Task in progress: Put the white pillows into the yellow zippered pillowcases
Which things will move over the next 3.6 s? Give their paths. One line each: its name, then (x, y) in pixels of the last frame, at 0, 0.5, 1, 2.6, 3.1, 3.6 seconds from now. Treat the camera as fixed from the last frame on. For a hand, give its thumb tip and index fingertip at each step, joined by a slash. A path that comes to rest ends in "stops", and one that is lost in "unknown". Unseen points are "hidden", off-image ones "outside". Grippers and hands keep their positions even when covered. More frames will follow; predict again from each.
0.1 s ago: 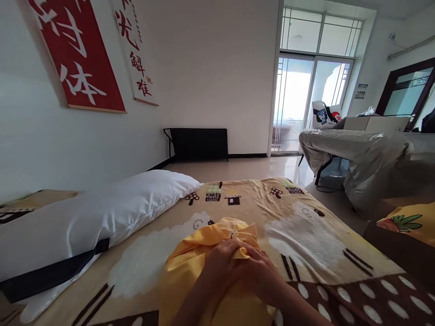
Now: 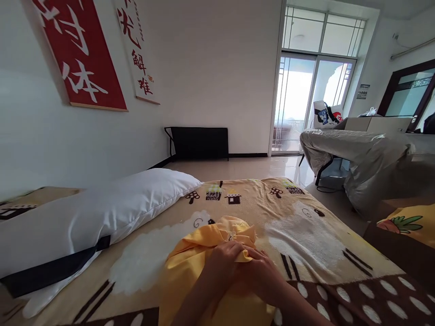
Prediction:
yellow zippered pillowcase with carrot print: (212, 263) (227, 276) (217, 273) (255, 284) (336, 146) (386, 245)
left hand: (239, 256)/(246, 255) (230, 239)/(233, 247) (243, 253)/(232, 271) (203, 229)/(192, 246) outside (197, 119)/(203, 98)
right hand: (242, 273)/(232, 264) (265, 248)/(260, 252) (253, 293)/(249, 241) (327, 206)/(321, 211) unknown

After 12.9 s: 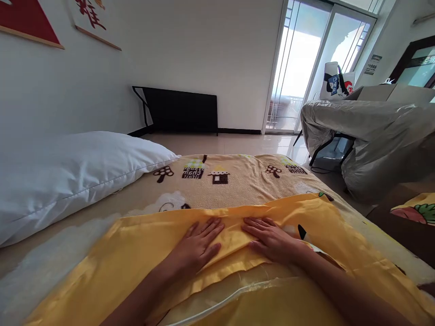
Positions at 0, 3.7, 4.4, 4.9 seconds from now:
yellow zippered pillowcase with carrot print: (231, 267) outside outside outside
right hand: (250, 246)/(240, 229) outside (261, 310)/(249, 301) (281, 323)/outside

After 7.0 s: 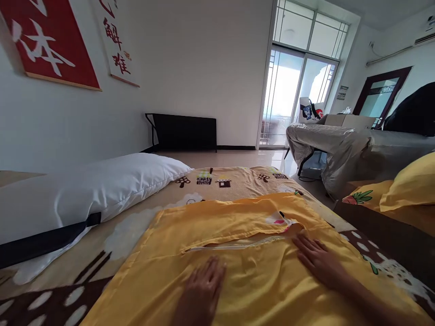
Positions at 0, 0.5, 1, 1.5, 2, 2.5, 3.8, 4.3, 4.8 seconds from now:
yellow zippered pillowcase with carrot print: (241, 263) (242, 274) (230, 277) (229, 279) (232, 278) (235, 279) (238, 257) (242, 249) (234, 249)
left hand: (224, 289)/(231, 269) outside unknown
right hand: (299, 255)/(292, 239) (265, 261)/(268, 268) (245, 260)/(247, 262) (244, 260)/(247, 262) (249, 262)/(249, 263) (355, 264)/(348, 251) (251, 212)/(251, 203) (302, 197)/(304, 195) (301, 195)/(303, 199)

